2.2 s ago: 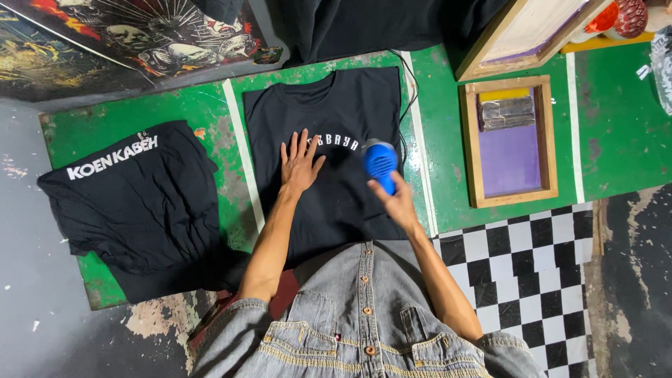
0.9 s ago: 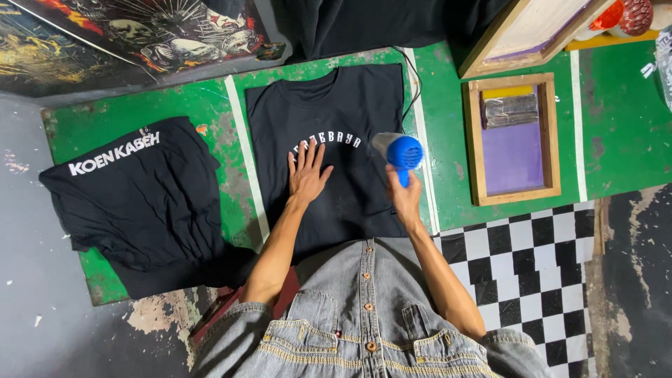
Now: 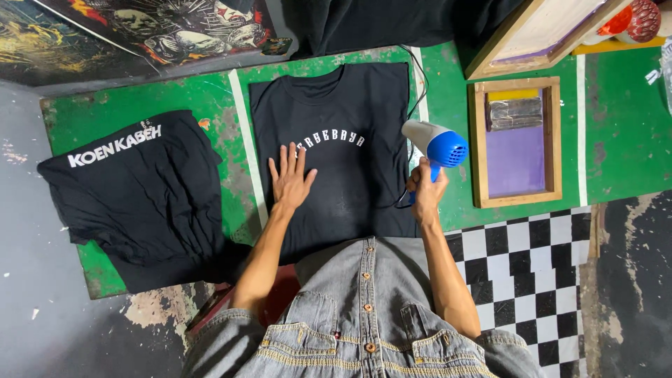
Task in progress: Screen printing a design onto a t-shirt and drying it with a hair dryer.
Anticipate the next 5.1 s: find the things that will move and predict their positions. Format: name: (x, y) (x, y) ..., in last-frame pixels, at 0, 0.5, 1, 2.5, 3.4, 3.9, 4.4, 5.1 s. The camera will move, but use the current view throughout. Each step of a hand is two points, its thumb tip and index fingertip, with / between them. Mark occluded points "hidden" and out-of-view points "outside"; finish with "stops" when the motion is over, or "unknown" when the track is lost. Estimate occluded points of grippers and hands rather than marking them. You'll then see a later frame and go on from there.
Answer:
blue and white hair dryer: (439, 147) (328, 201) (426, 159) (354, 181) (361, 175) (366, 170) (310, 206) (432, 150)
left hand: (316, 171)/(303, 148) (326, 184)/(322, 158) (314, 179)/(299, 159) (332, 183)/(321, 159) (339, 183)/(327, 161) (317, 163)/(299, 140) (358, 188)/(349, 160) (321, 165)/(307, 140)
right hand: (421, 156)/(421, 170) (327, 216)/(337, 219) (411, 165)/(409, 178) (350, 197)/(359, 204) (358, 191)/(365, 199) (358, 191)/(368, 197) (321, 220)/(333, 214) (417, 160)/(414, 176)

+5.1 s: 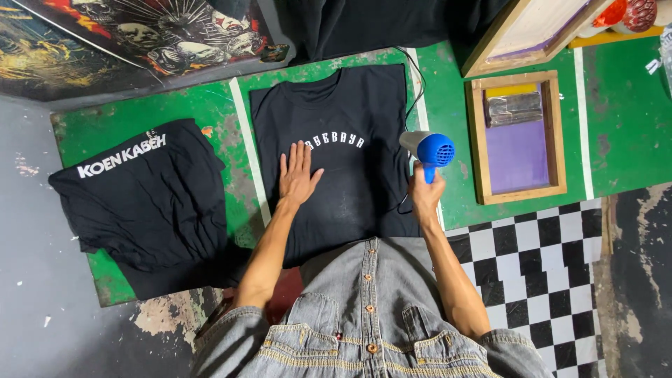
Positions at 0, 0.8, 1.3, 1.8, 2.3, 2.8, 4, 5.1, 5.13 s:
blue and white hair dryer: (430, 150) (393, 147) (392, 159) (382, 155) (396, 178) (367, 137) (384, 155) (380, 157) (389, 157)
left hand: (322, 170)/(308, 147) (323, 154)/(323, 137) (350, 178)/(346, 160) (337, 171)/(334, 164) (336, 164)/(332, 146) (333, 163)/(335, 142) (330, 165)/(327, 143) stops
right hand: (416, 161)/(414, 177) (383, 165)/(384, 170) (381, 174)/(385, 184) (370, 171)/(377, 181) (384, 192)/(391, 205) (353, 157)/(360, 170) (371, 170)/(376, 182) (367, 173)/(372, 183) (376, 172)/(380, 182)

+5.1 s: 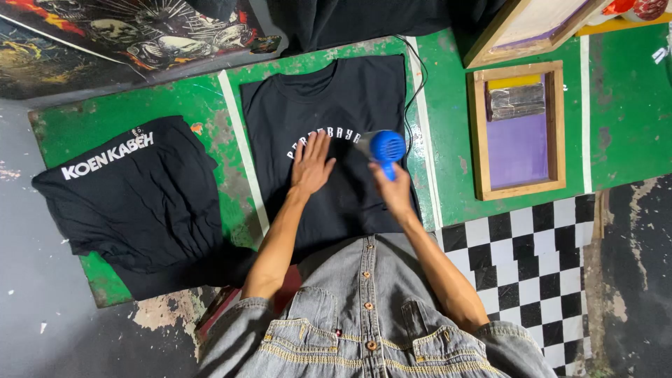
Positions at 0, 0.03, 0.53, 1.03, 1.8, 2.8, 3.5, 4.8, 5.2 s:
blue and white hair dryer: (384, 147) (393, 147) (383, 143) (383, 147) (341, 176) (316, 189) (417, 145) (370, 139) (376, 152)
left hand: (336, 159)/(329, 135) (333, 158)/(325, 134) (355, 156)/(348, 132) (351, 158)/(350, 134) (372, 174)/(374, 150) (378, 176)/(380, 155) (335, 149)/(328, 127) (362, 167)/(360, 148) (344, 157)/(343, 138)
right hand: (370, 165)/(375, 175) (379, 163)/(383, 174) (368, 160)/(374, 172) (370, 164)/(374, 173) (342, 196)/(350, 191) (318, 211)/(329, 209) (401, 161)/(405, 173) (358, 158)/(364, 167) (363, 170)/(370, 180)

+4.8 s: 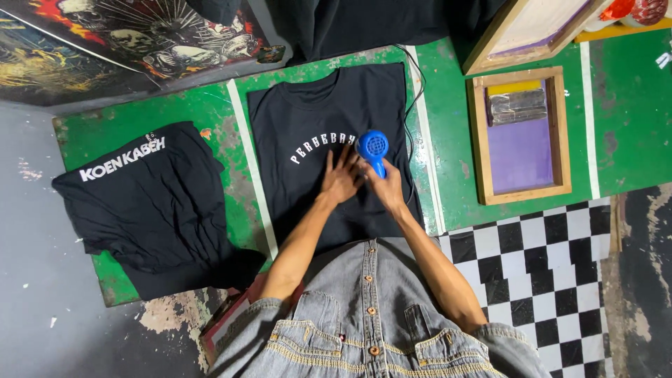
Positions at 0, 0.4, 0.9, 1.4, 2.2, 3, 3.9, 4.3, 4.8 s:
blue and white hair dryer: (372, 147) (377, 160) (375, 144) (362, 149) (355, 141) (382, 170) (399, 109) (424, 54) (431, 26)
left hand: (366, 177)/(364, 159) (349, 167)/(347, 149) (354, 171)/(351, 150) (348, 171)/(348, 154) (366, 194)/(365, 176) (345, 189)/(342, 167) (356, 209)/(363, 189) (355, 199)/(362, 178) (353, 194)/(358, 171)
right hand: (360, 166)/(367, 174) (366, 177)/(373, 187) (363, 162)/(369, 170) (347, 166)/(354, 175) (349, 162)/(356, 172) (369, 187)/(375, 198) (390, 133)/(402, 123) (413, 81)/(422, 73) (421, 54)/(430, 46)

